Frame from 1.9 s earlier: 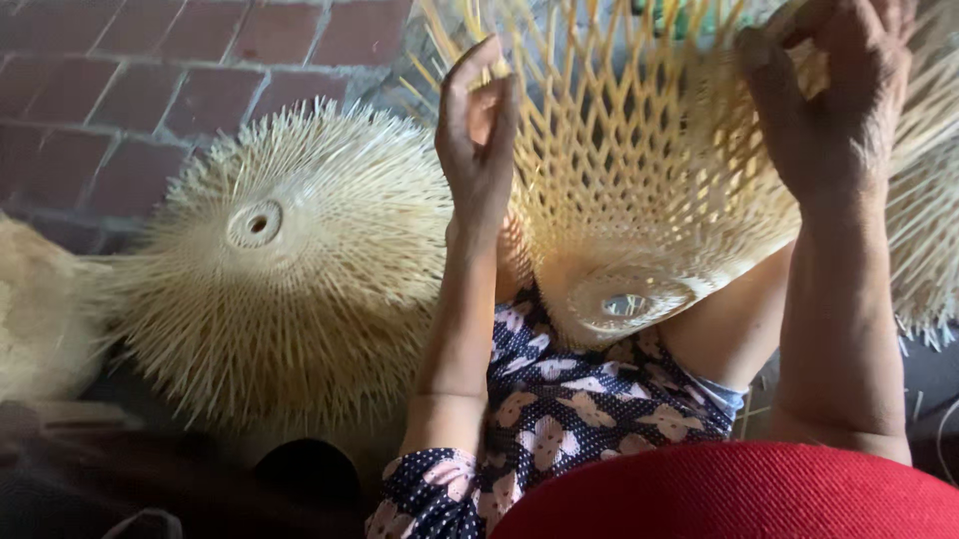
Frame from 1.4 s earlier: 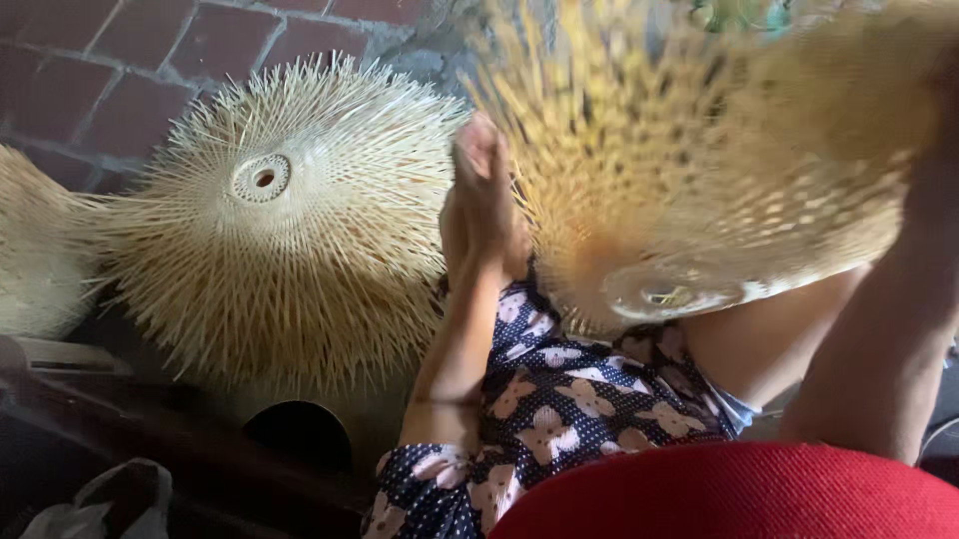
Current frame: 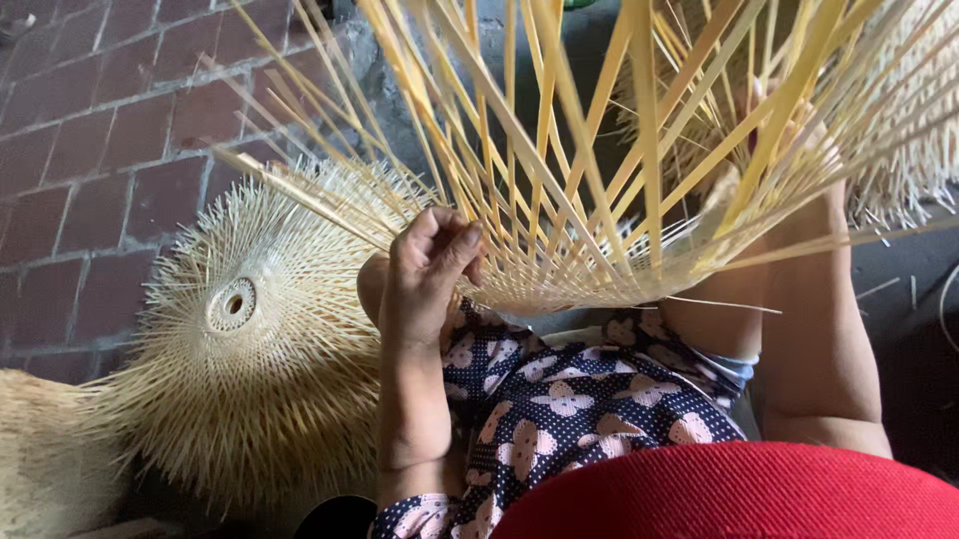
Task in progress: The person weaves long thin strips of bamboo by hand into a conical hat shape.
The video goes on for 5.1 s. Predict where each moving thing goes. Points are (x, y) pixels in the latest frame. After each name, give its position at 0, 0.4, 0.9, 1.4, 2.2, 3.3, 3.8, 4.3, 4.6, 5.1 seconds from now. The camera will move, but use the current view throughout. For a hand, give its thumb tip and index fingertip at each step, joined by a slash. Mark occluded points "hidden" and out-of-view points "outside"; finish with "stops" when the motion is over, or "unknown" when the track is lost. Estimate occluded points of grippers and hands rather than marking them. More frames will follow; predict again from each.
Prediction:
partly woven bamboo hat with long loose strips: (614, 225) (591, 203) (574, 188) (567, 182) (560, 183) (560, 192) (563, 175) (563, 201) (557, 210) (561, 221)
left hand: (475, 236)/(472, 240) (473, 201)/(474, 208) (462, 187)/(448, 174) (620, 263)/(596, 209) (610, 264)/(597, 214) (583, 299)/(542, 228) (584, 305)/(538, 216) (540, 245)/(509, 205) (511, 193)/(482, 147) (560, 162)/(541, 117)
right hand: (784, 95)/(781, 73) (791, 111)/(826, 66) (654, 183)/(734, 113) (663, 173)/(699, 137) (637, 138)/(644, 114) (704, 149)/(733, 96) (694, 159)/(728, 107) (665, 181)/(690, 156) (543, 186)/(566, 86) (572, 194)/(578, 178)

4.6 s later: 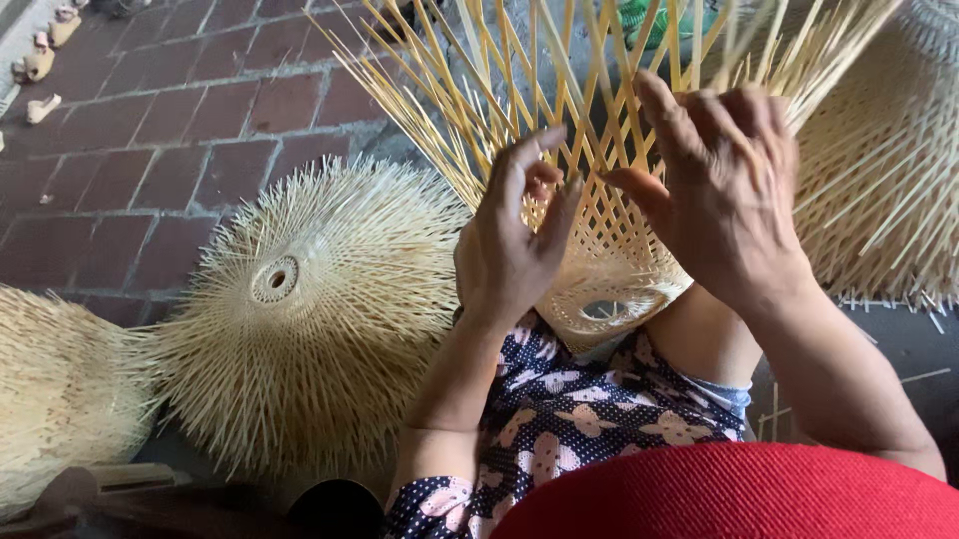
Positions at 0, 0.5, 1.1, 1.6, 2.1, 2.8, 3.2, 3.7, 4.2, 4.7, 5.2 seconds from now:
partly woven bamboo hat with long loose strips: (614, 210) (615, 222) (628, 202) (653, 208) (659, 217) (656, 210) (651, 213) (646, 210) (639, 209) stops
left hand: (571, 189)/(550, 143) (621, 166)/(610, 121) (593, 178)/(610, 161) (659, 186)/(650, 154) (668, 188)/(665, 160) (666, 193)/(669, 185) (672, 191)/(661, 175) (662, 198)/(657, 200) (656, 187)/(651, 185) (641, 187)/(650, 192) (639, 183)/(637, 183)
right hand: (603, 185)/(641, 91) (631, 196)/(639, 181) (685, 136)/(694, 109) (699, 188)/(716, 186) (712, 165)/(723, 130) (688, 122)/(691, 110) (794, 162)/(763, 143) (675, 112)/(685, 89) (675, 150)/(675, 136) (664, 102)/(672, 76) (673, 94)/(685, 84)

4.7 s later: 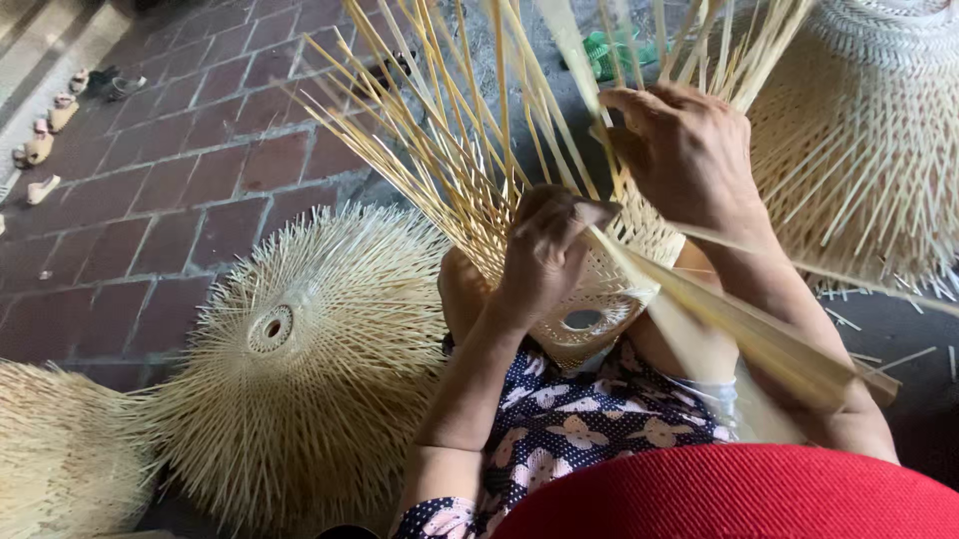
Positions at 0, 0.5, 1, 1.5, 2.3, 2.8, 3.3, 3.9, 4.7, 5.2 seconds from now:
partly woven bamboo hat with long loose strips: (599, 228) (591, 228) (595, 229) (600, 227) (582, 229) (578, 229) (580, 230) (582, 228) (571, 222) (570, 226)
left hand: (597, 209)/(604, 213) (595, 205)/(592, 206) (597, 200)/(581, 195) (582, 209)/(583, 195) (574, 205)/(557, 208) (573, 217)/(572, 208) (570, 205)/(558, 201) (569, 206)/(558, 199) (524, 182)/(477, 156) (537, 200)/(488, 159)
right hand: (606, 133)/(609, 110) (607, 127)/(617, 118) (661, 154)/(651, 152) (588, 127)/(608, 98) (618, 173)/(615, 157) (557, 142)/(574, 144) (583, 182)/(584, 170) (577, 146)/(592, 142) (578, 144)/(584, 135) (593, 135)/(600, 128)

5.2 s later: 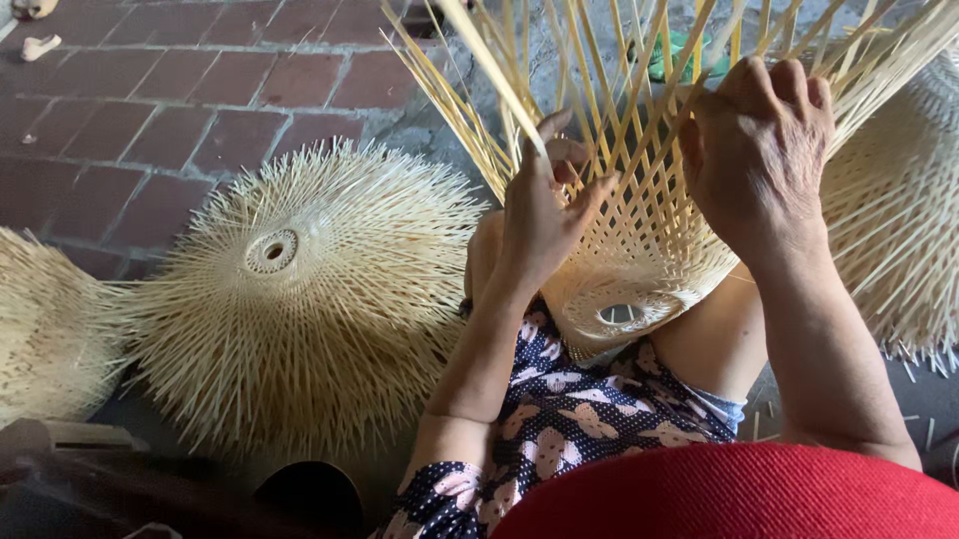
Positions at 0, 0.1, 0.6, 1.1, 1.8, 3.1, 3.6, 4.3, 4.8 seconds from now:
partly woven bamboo hat with long loose strips: (637, 217) (636, 217) (639, 222) (669, 197) (651, 236) (664, 240) (655, 240) (647, 235) (646, 236)
left hand: (607, 182)/(568, 128) (611, 182)/(581, 142) (627, 200)/(604, 150) (785, 239)/(784, 212) (647, 211)/(628, 195) (636, 210)/(608, 207) (627, 220)/(636, 209) (621, 200)/(613, 196) (618, 208)/(621, 199)
right hand: (692, 127)/(702, 122) (689, 126)/(695, 116) (675, 150)/(678, 133) (621, 149)/(614, 138) (689, 194)/(679, 173) (653, 183)/(658, 165) (645, 127)/(674, 111) (641, 166)/(644, 156) (634, 112)/(650, 88)

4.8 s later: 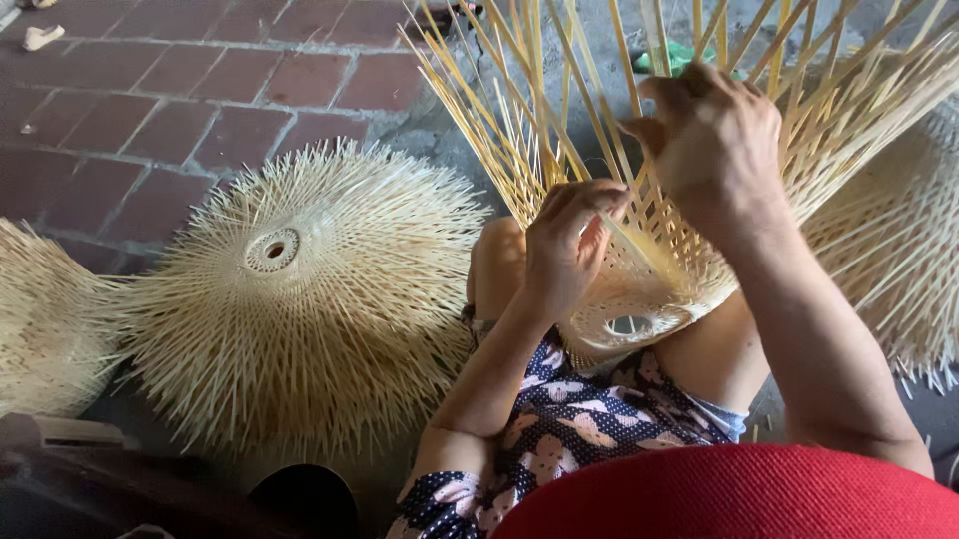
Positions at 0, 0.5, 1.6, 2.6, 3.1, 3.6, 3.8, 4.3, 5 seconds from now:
partly woven bamboo hat with long loose strips: (647, 237) (646, 233) (650, 231) (659, 214) (703, 222) (723, 247) (706, 231) (693, 217) (696, 218)
left hand: (622, 209)/(625, 199) (622, 207)/(625, 198) (619, 194)/(606, 187) (577, 179)/(561, 181) (672, 202)/(660, 194) (678, 231)/(665, 228) (674, 217)/(669, 189) (673, 222)/(655, 169) (673, 212)/(645, 155)
right hand: (640, 115)/(656, 91) (621, 138)/(635, 89) (635, 132)/(638, 91) (746, 89)/(749, 55) (823, 113)/(833, 93) (824, 136)/(832, 112) (808, 139)/(823, 112) (805, 129)/(819, 110) (800, 122)/(818, 90)

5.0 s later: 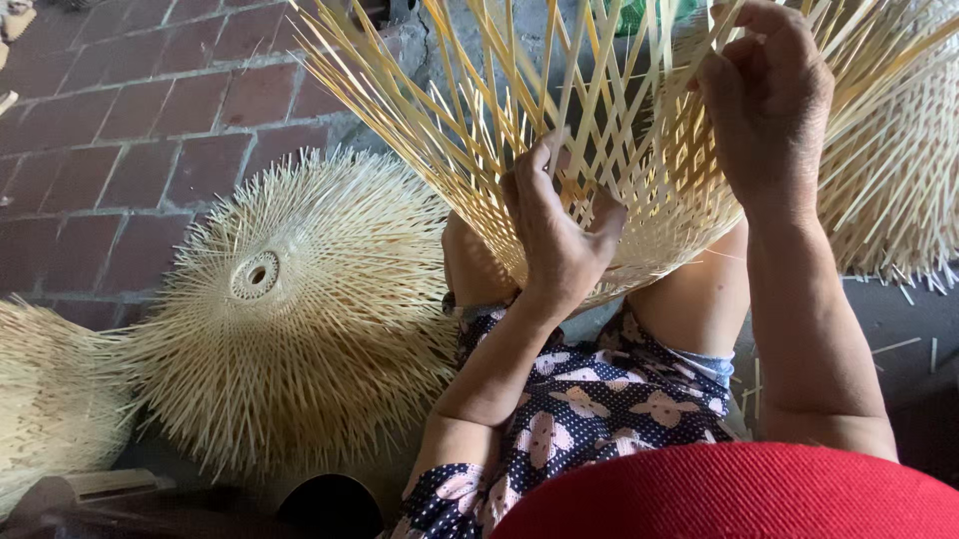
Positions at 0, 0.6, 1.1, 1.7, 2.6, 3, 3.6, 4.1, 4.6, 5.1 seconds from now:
partly woven bamboo hat with long loose strips: (629, 187) (638, 194) (635, 198) (626, 197) (615, 204) (611, 204) (610, 203) (605, 208) (611, 202) (599, 203)
left hand: (606, 185)/(558, 136) (622, 178)/(602, 162) (634, 181)/(609, 164) (626, 183)/(608, 174) (624, 191)/(625, 188) (623, 188)/(625, 189) (608, 186)/(608, 171) (609, 192)/(608, 183) (613, 186)/(586, 167) (544, 179)/(482, 152)
right hand: (716, 65)/(725, 30) (701, 72)/(700, 70) (690, 40)/(686, 31) (700, 132)/(696, 133) (605, 120)/(617, 88) (623, 127)/(626, 100) (616, 86)/(638, 16) (587, 110)/(591, 89) (655, 147)/(656, 128) (613, 88)/(619, 84)

